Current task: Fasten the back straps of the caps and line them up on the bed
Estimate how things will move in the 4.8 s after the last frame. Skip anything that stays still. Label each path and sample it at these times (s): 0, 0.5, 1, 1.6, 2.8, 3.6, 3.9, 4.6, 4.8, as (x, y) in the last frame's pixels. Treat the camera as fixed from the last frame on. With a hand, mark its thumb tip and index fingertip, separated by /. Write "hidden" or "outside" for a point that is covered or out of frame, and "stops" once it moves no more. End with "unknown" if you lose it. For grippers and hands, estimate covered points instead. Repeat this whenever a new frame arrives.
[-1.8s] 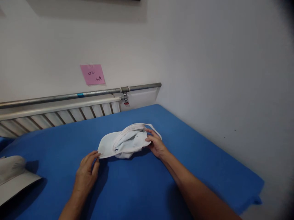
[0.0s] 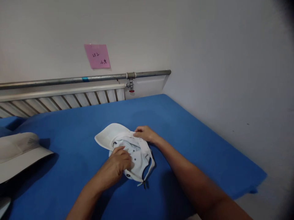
white baseball cap: (129, 152) (132, 147) (131, 149) (132, 147) (123, 161) stops
left hand: (125, 165)/(129, 171) (111, 151)/(116, 157) (110, 155)/(118, 158) (118, 169)/(127, 165) (115, 149)/(117, 145) (115, 151)/(119, 146) (117, 152)/(120, 148) (118, 158)/(122, 152) (118, 158)/(122, 152)
right hand: (134, 135)/(135, 135) (143, 133)/(143, 133) (142, 135)/(141, 135) (142, 134)/(141, 134) (132, 152)/(133, 151) (135, 152)/(135, 152) stops

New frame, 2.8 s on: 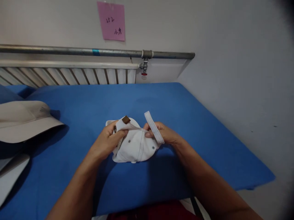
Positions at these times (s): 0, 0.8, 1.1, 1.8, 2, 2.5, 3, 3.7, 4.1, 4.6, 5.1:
white baseball cap: (135, 142) (135, 142) (135, 142) (135, 143) (135, 143) (137, 143) (138, 137) (141, 133) (143, 123) (143, 125) (140, 126)
left hand: (127, 129)/(129, 126) (128, 131)/(130, 127) (131, 132)/(132, 129) (132, 138)/(134, 132) (132, 138)/(134, 132) (134, 141)/(137, 135) (129, 135)/(128, 127) (136, 156)/(135, 158) (128, 133)/(131, 132) (131, 136)/(130, 136) (132, 133)/(133, 132)
right hand: (145, 135)/(145, 134) (149, 135)/(148, 135) (149, 136)/(148, 135) (149, 136)/(148, 136) (149, 137)/(148, 136) (152, 131)/(153, 130) (155, 126)/(155, 127) (148, 117)/(146, 112) (164, 119)/(160, 116) (159, 149)/(152, 147) (153, 115)/(154, 116)

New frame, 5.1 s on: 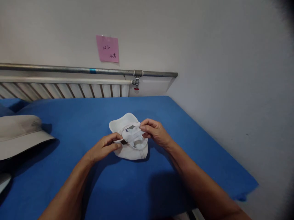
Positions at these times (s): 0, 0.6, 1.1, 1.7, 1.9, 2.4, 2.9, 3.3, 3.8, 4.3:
left hand: (122, 145)/(124, 143) (121, 143)/(118, 146) (127, 144)/(125, 143) (126, 145)/(127, 146) (127, 146)/(126, 146) (125, 145)/(125, 147) (125, 146)/(125, 149) (126, 146)/(125, 149) (126, 145)/(126, 145) (124, 145)/(126, 146)
right hand: (141, 127)/(142, 128) (140, 138)/(139, 138) (139, 143)/(134, 142) (138, 137)/(138, 139) (136, 139)/(136, 141) (133, 144)/(133, 145) (133, 145)/(133, 146) (131, 146)/(131, 147) stops

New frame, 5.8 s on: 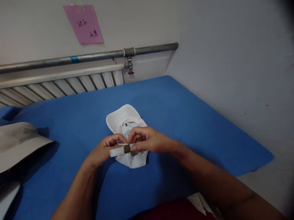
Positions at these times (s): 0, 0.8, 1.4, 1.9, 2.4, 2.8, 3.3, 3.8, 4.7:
white baseball cap: (127, 136) (127, 136) (128, 135) (126, 137) (125, 138) (125, 139) (124, 141) (125, 139) (126, 139)
left hand: (127, 147)/(125, 147) (130, 148)/(127, 145) (119, 140)/(124, 137) (120, 156)/(126, 146) (122, 155)/(126, 149) (123, 147)/(126, 146) (122, 149)/(127, 142) (125, 142)/(125, 133) (125, 142)/(124, 133)
right hand: (132, 149)/(130, 144) (131, 149)/(131, 145) (133, 141)/(135, 139) (129, 144)/(134, 142) (127, 142)/(132, 144) (127, 144)/(122, 143) (128, 147)/(127, 149) (128, 142)/(130, 143) (130, 144)/(126, 143)

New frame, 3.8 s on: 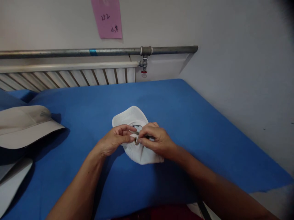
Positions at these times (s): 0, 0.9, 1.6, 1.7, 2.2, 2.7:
white baseball cap: (136, 136) (136, 136) (138, 136) (138, 136) (139, 136) (142, 138)
left hand: (135, 139)/(136, 130) (136, 138)/(134, 130) (136, 141)/(136, 133) (136, 141)/(137, 134) (136, 143)/(137, 146) (137, 147)/(134, 150)
right hand: (138, 139)/(141, 141) (141, 142)/(137, 140) (140, 143)/(139, 139) (141, 142)/(142, 142) (145, 142)/(146, 143) (156, 137)/(151, 133)

